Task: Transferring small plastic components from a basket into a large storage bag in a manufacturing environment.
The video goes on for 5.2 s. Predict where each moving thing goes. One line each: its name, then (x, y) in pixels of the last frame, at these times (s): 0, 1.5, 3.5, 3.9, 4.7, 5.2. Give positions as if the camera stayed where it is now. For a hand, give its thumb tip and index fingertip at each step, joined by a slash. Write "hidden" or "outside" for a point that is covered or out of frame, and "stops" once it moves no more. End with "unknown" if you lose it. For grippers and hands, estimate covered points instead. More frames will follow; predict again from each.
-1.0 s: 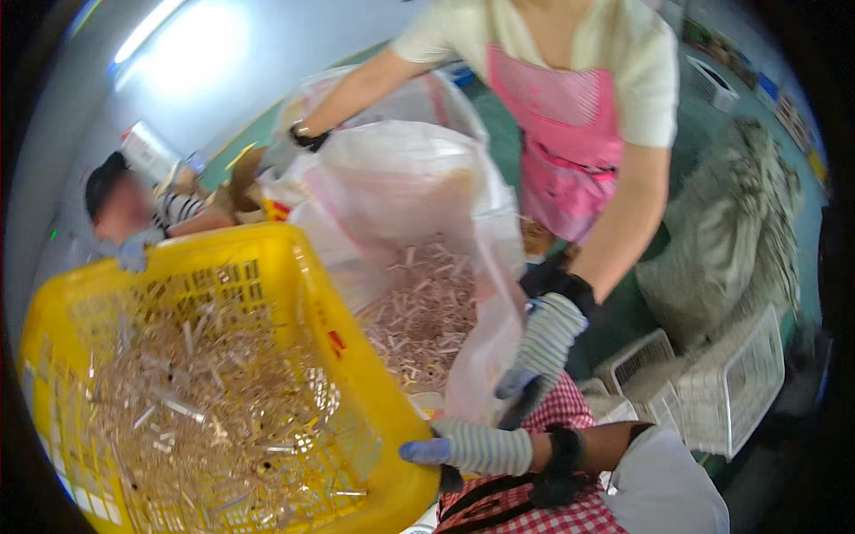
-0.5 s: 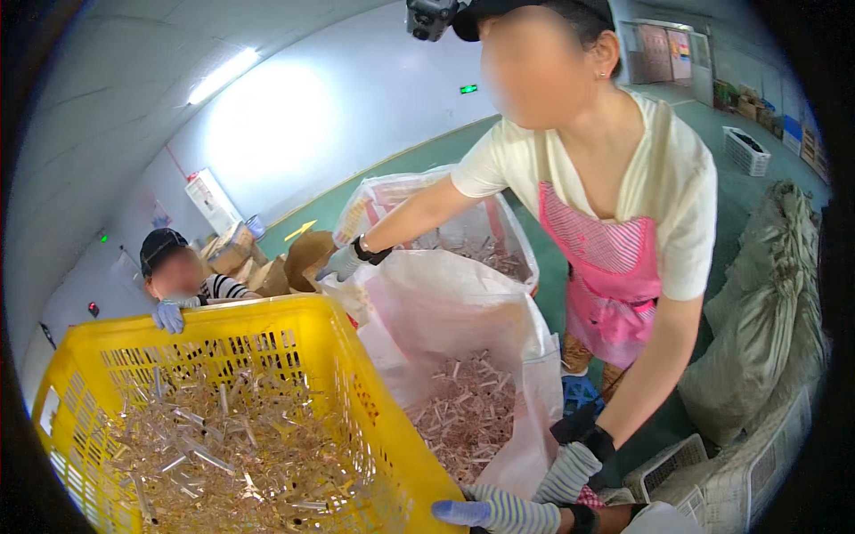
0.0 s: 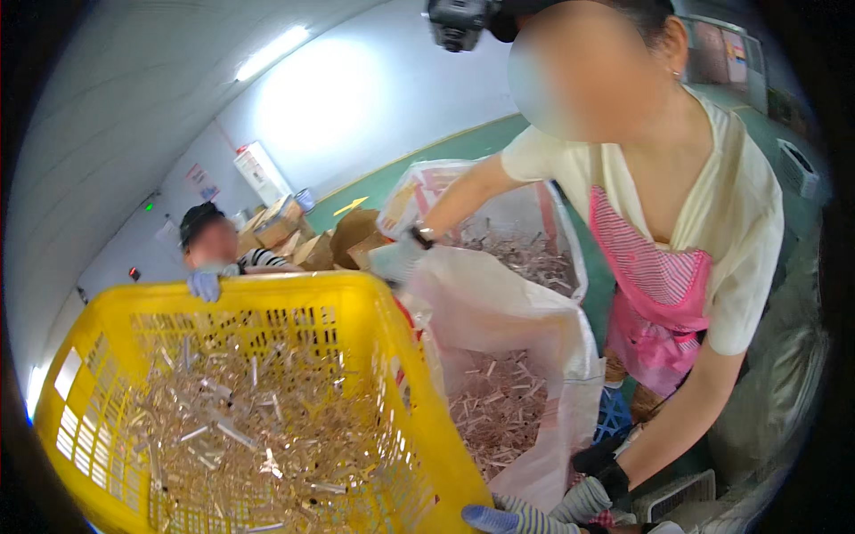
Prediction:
yellow plastic basket: (254, 407) (287, 416) (269, 301) (317, 308) (381, 361) (384, 353)
pile of small clear plastic components: (247, 430) (290, 449) (452, 370) (503, 393) hidden hidden
right hand: (480, 519)/(456, 512) (466, 427)/(437, 431) (439, 445)/(432, 446) (463, 454)/(451, 456) (553, 401)/(530, 363) (509, 388)/(492, 355)

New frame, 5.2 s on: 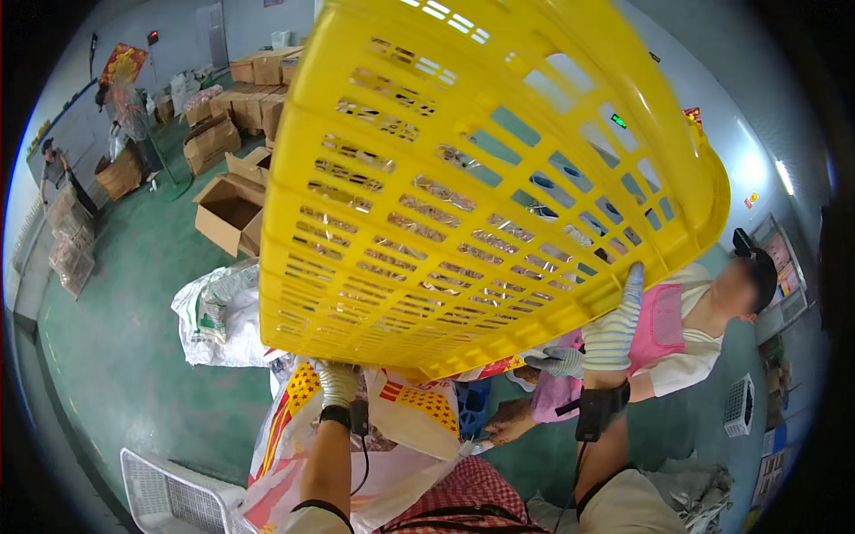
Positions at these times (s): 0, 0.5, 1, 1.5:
yellow plastic basket: (474, 200) (490, 219) (543, 215) (539, 192)
left hand: (321, 351)/(334, 337) (300, 357)/(314, 342) (348, 290)/(359, 279) (339, 269)/(345, 259)
right hand: (643, 269)/(622, 247) (663, 276)/(635, 254) (685, 328)/(679, 318) (700, 294)/(675, 283)

